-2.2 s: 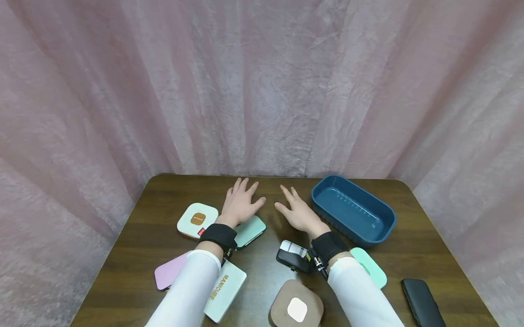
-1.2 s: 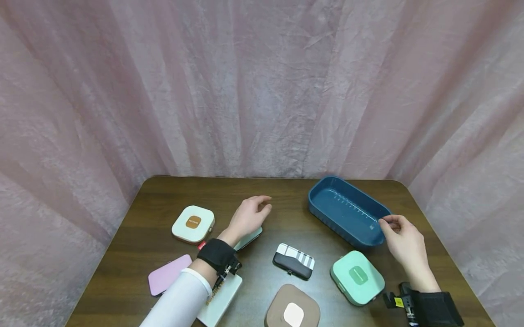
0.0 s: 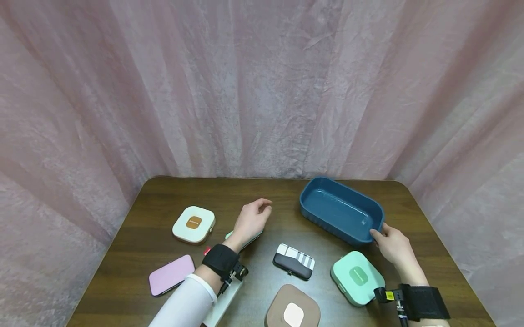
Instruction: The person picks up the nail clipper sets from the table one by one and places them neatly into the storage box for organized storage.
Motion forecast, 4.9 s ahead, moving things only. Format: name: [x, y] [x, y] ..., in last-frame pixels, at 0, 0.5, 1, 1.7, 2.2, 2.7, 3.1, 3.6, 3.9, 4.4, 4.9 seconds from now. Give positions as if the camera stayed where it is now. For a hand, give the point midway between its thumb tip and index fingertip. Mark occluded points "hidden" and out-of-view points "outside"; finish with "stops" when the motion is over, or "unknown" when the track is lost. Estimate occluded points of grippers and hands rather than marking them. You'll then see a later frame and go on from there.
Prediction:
blue plastic storage box: [341, 212] [320, 210] [309, 212] [304, 212] stops
brown square manicure case: [293, 314] [293, 314] [293, 314] [293, 314] [293, 314] [293, 314] [293, 314] [293, 314] [292, 314] [291, 313] [289, 302]
left hand: [269, 204] [275, 213] [269, 217] [263, 219] stops
right hand: [373, 224] [355, 217] [344, 215] [337, 215] [339, 213] [327, 239] [300, 295] [290, 309] [291, 310] [287, 306] [285, 285]

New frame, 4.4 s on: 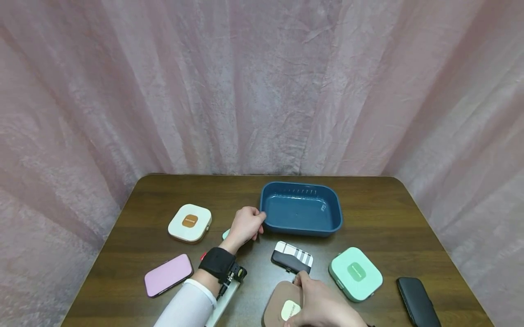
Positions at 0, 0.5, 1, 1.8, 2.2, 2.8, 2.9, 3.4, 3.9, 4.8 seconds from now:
brown square manicure case: [291, 311] [290, 300] [300, 244] [299, 206] [296, 202] [287, 205] [286, 205] [282, 207] stops
right hand: [287, 304] [286, 283] [301, 229] [309, 199] [304, 193] [294, 195] [293, 196] [289, 199] stops

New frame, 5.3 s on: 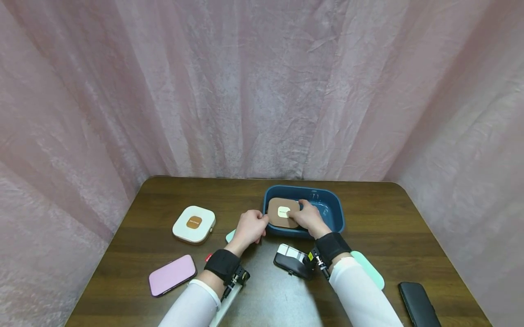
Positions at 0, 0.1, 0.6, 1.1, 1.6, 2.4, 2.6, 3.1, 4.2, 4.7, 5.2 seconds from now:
white rectangular manicure case: [224, 305] [224, 305] [224, 305] [224, 305] [224, 305] [224, 305] [224, 305] [224, 305] [220, 298] [226, 294] [262, 280]
left hand: [263, 221] [264, 221] [263, 221] [263, 222] [264, 222] [265, 222] [264, 221] [242, 227] [228, 284] [230, 275] [263, 257]
right hand: [292, 205] [293, 204] [295, 205] [315, 203] [344, 219] [339, 229] stops

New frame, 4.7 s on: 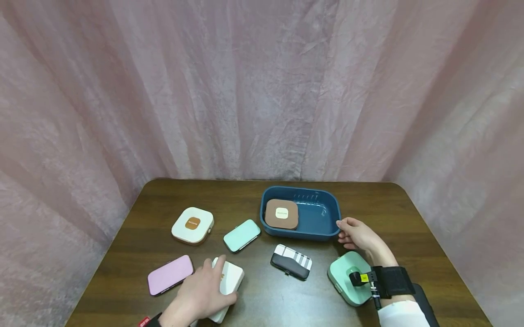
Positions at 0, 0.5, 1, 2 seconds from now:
white rectangular manicure case: [221, 289] [255, 273] [292, 250] [314, 209]
left hand: [228, 273] [260, 255] [293, 234] [311, 197]

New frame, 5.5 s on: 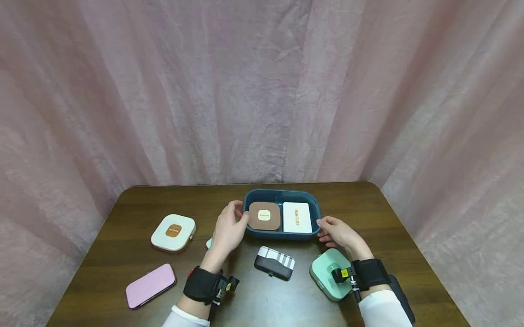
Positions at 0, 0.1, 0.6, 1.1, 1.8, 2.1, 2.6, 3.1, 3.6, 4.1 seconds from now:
small mint rectangular manicure case: [210, 243] [210, 243] [210, 243] [225, 238] [226, 238] [226, 238] [225, 238] [221, 232] [227, 220] [253, 209]
left hand: [243, 206] [239, 209] [228, 219] [228, 234] [230, 237] [229, 236] [228, 236] [224, 229] [231, 217] [257, 207]

